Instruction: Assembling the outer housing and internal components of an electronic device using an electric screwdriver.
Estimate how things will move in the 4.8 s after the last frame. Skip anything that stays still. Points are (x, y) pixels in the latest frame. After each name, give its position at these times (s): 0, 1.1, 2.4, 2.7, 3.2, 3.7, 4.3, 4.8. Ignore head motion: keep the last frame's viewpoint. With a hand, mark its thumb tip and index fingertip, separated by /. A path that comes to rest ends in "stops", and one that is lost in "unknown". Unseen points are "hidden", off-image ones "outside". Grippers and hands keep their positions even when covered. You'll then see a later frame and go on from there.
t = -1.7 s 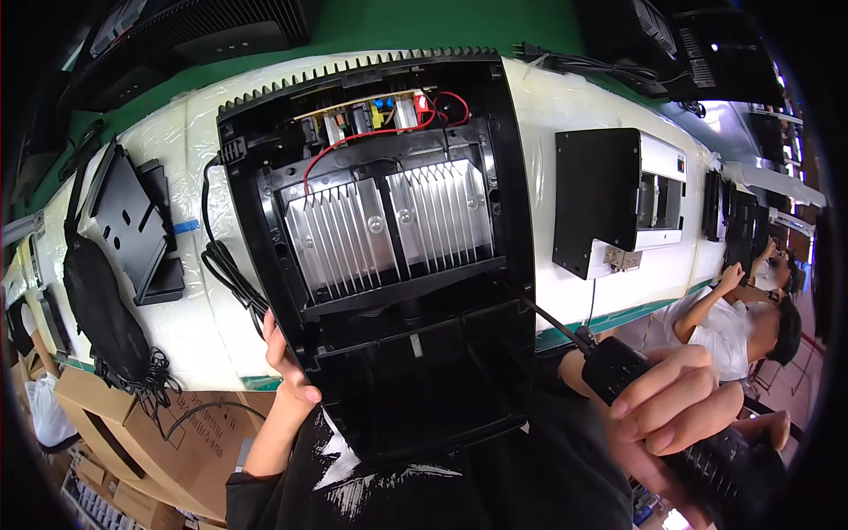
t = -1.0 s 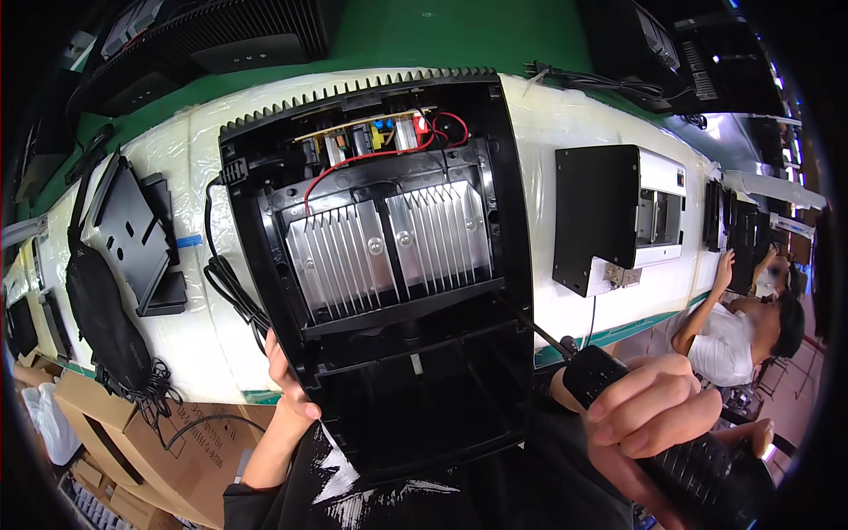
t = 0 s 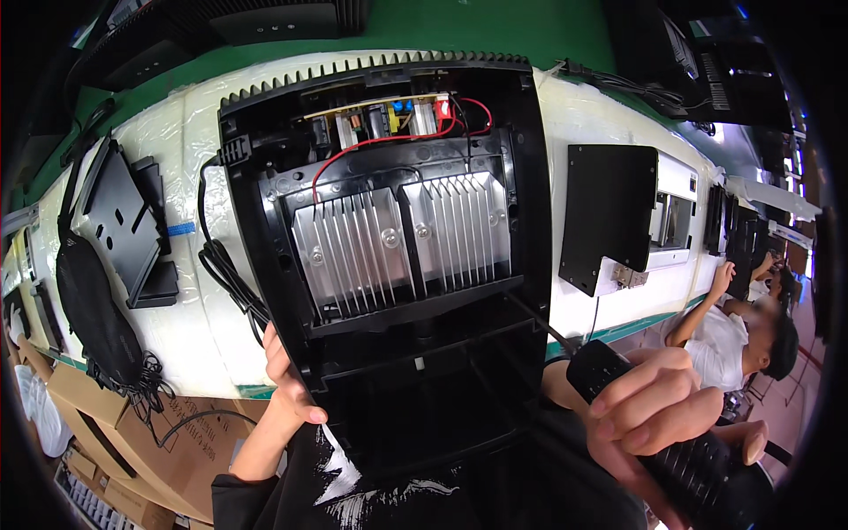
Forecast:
black device housing with silver heat sinks: (404, 285) (405, 276) (433, 273) (427, 305) (403, 376) (403, 376) (421, 308) (419, 300)
black electric screwdriver: (644, 419) (728, 437) (733, 433) (723, 489) (704, 516) outside outside outside
left hand: (310, 416)/(292, 341) (344, 398)/(285, 318) (349, 374)/(310, 254) (334, 388)/(292, 293) (433, 430)/(444, 426) (436, 460)/(452, 440) (352, 398)/(319, 313) (354, 402)/(318, 315)
right hand: (658, 515)/(703, 436) (712, 514)/(746, 456) unknown

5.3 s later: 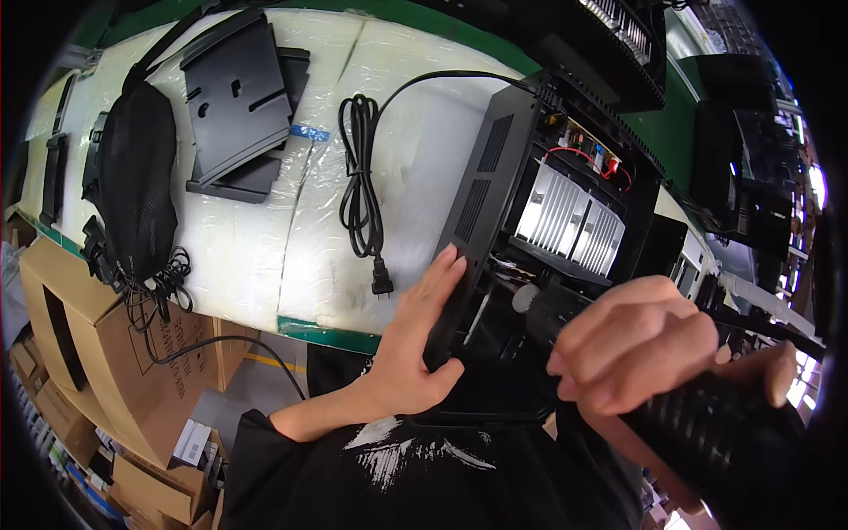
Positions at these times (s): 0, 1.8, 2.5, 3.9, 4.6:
black device housing with silver heat sinks: (541, 272) (566, 264) (571, 266) (561, 258) (565, 259)
black electric screwdriver: (639, 371) (680, 460) (742, 347) (658, 463) (657, 461)
left hand: (449, 355)/(462, 260) (460, 322)/(472, 320) (477, 326)/(499, 319) (466, 322)/(472, 332) (470, 322)/(475, 331)
right hand: (652, 438)/(624, 394) (673, 505)/(711, 459) (766, 370)/(767, 329) (653, 510)/(659, 481) (649, 491)/(670, 444)

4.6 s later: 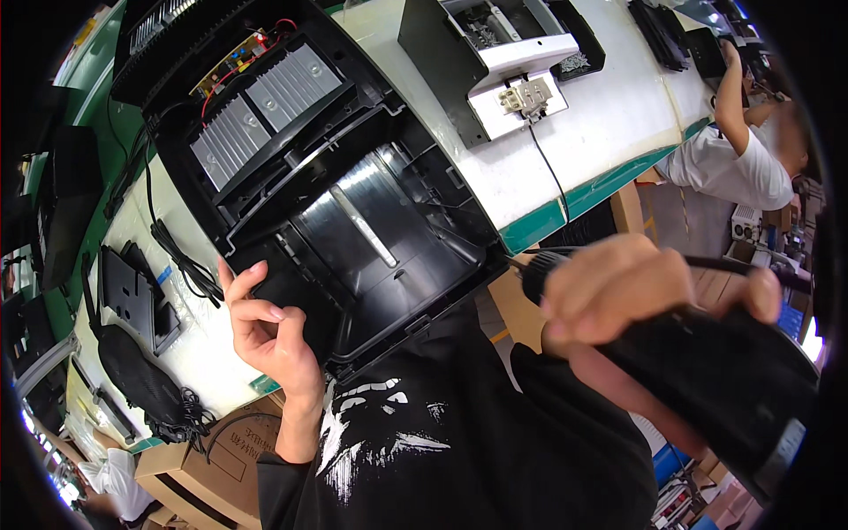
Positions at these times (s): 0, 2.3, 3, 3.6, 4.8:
black device housing with silver heat sinks: (315, 175) (340, 162) (342, 156) (346, 162) (340, 166)
black electric screwdriver: (649, 338) hidden outside (430, 498) (637, 456)
left hand: (289, 307)/(276, 317) (307, 290)/(313, 292) (310, 291)/(316, 289) (312, 289)/(319, 290) (302, 293)/(292, 312)

